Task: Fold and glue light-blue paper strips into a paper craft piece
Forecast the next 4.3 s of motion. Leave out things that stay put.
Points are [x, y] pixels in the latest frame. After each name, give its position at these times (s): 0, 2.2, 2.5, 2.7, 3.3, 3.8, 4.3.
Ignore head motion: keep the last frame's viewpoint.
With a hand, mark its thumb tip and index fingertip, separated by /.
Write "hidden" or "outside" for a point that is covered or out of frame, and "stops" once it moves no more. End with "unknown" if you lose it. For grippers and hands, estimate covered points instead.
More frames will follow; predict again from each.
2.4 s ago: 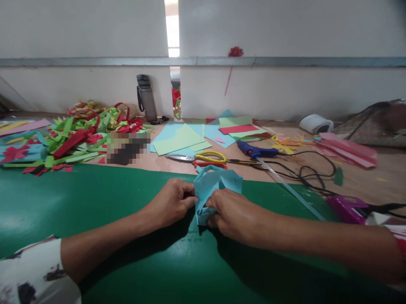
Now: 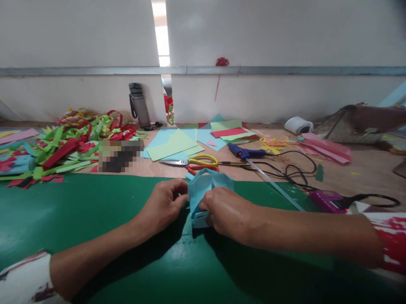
light-blue folded paper bag: [207, 193] [215, 198] [216, 195] [218, 195] [222, 195] stops
left hand: [189, 195]/[191, 197] [196, 226]/[207, 226] [200, 211]/[208, 212] [215, 205]/[211, 214] [211, 199]/[213, 198] [205, 199]/[209, 197] [203, 200]/[208, 203]
right hand: [218, 220]/[215, 226] [238, 223]/[240, 227] [235, 217]/[240, 224] [233, 215]/[241, 224] [238, 203]/[255, 216] [237, 200]/[252, 214] [256, 203]/[237, 202]

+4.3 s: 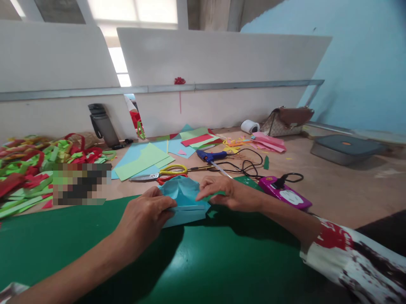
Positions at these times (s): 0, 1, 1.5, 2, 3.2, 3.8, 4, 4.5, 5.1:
left hand: [168, 208]/[174, 210] [174, 211]/[175, 219] [175, 206]/[177, 209] [172, 203]/[175, 201] [167, 193]/[163, 195] [173, 205]/[180, 194] [171, 206]/[177, 201] [171, 205]/[177, 198] [176, 195]/[178, 181]
right hand: [212, 200]/[196, 202] [198, 196]/[199, 187] [193, 192]/[190, 171] [194, 198]/[185, 175] [197, 191]/[182, 188] [198, 192]/[182, 189] [198, 192]/[182, 188] [198, 190]/[183, 193] [197, 189]/[184, 183]

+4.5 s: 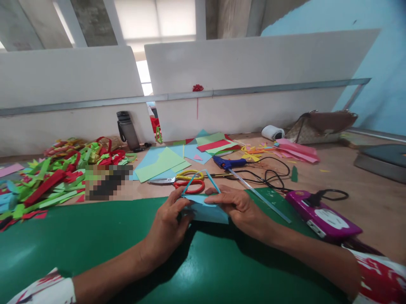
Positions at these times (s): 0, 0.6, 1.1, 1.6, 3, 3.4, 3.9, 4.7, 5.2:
light-blue folded paper bag: [207, 208] [203, 208] [202, 209] [205, 213] [201, 218] [198, 217] [202, 215] stops
left hand: [188, 213]/[194, 206] [195, 203]/[196, 189] [199, 197]/[202, 191] [198, 198]/[196, 178] [200, 197]/[211, 198] [200, 196]/[211, 194] [198, 195]/[207, 190] [200, 201]/[205, 204] [199, 199]/[208, 196]
right hand: [217, 200]/[202, 202] [216, 198]/[202, 191] [209, 192]/[205, 173] [199, 190]/[202, 195] [203, 199]/[198, 201] [202, 210]/[194, 201] [207, 194]/[198, 193] [208, 190]/[205, 198] [206, 200]/[200, 197]

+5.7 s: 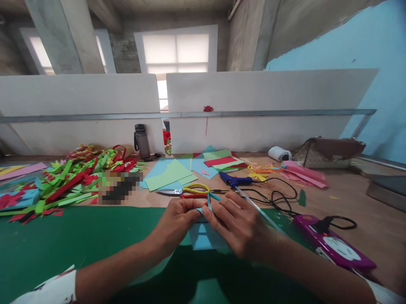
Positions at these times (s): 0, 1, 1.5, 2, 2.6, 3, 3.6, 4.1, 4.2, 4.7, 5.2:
light-blue folded paper bag: [207, 231] [206, 228] [204, 226] [201, 227] [205, 212] [211, 218] [215, 225] [214, 221] [214, 221] [214, 228] [213, 231]
left hand: [210, 212]/[215, 216] [203, 209]/[211, 203] [204, 208]/[209, 202] [205, 202]/[208, 202] [194, 194]/[196, 195] [197, 200]/[201, 198] [196, 209]/[206, 212] [197, 208]/[207, 203] [201, 207]/[210, 202] [219, 216]/[220, 226] [218, 221]/[222, 211]
right hand: [215, 219]/[204, 211] [213, 217]/[205, 210] [212, 215]/[205, 211] [210, 216]/[200, 210] [223, 211]/[218, 186] [222, 210]/[211, 194] [229, 206]/[220, 208] [226, 204]/[215, 202] [225, 205]/[216, 208] [222, 209]/[214, 211] [224, 206]/[216, 210]

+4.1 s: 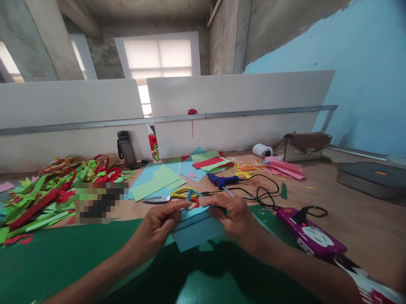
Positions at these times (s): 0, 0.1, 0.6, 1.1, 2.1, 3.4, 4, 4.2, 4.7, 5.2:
light-blue folded paper bag: [197, 226] [198, 226] [198, 233] [197, 237] [198, 238] [199, 240] [201, 243] [199, 241] [196, 233] [197, 233]
left hand: [180, 214]/[191, 207] [185, 213]/[194, 206] [202, 220]/[205, 230] [200, 225]/[206, 214] [193, 223]/[205, 208] [194, 228]/[205, 213] [195, 229]/[207, 210] [195, 229]/[207, 215] [195, 229]/[206, 224] [194, 229]/[206, 229]
right hand: [209, 207]/[198, 206] [208, 208]/[199, 212] [205, 212]/[197, 215] [207, 209]/[200, 214] [205, 210]/[199, 215] [207, 209]/[200, 215] [203, 212]/[201, 216] [206, 210]/[197, 213] [205, 206]/[196, 209] [203, 215]/[195, 212]

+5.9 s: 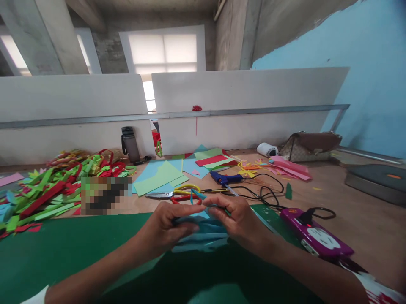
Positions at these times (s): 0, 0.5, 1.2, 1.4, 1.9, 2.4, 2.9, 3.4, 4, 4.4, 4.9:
left hand: [199, 227]/[208, 211] [196, 215]/[200, 201] [194, 213]/[201, 205] [191, 213]/[197, 209] [192, 216]/[196, 215] [194, 217]/[200, 227] [196, 217]/[200, 226] [195, 219]/[198, 231] [189, 212]/[192, 219] stops
right hand: [209, 209]/[198, 207] [208, 210]/[199, 207] [208, 208]/[201, 207] [206, 211]/[196, 209] [203, 216]/[204, 223] [207, 216]/[209, 227] [200, 219]/[200, 224] [204, 218]/[203, 228] [207, 216]/[205, 213] [207, 215]/[206, 218] [207, 216]/[208, 222]

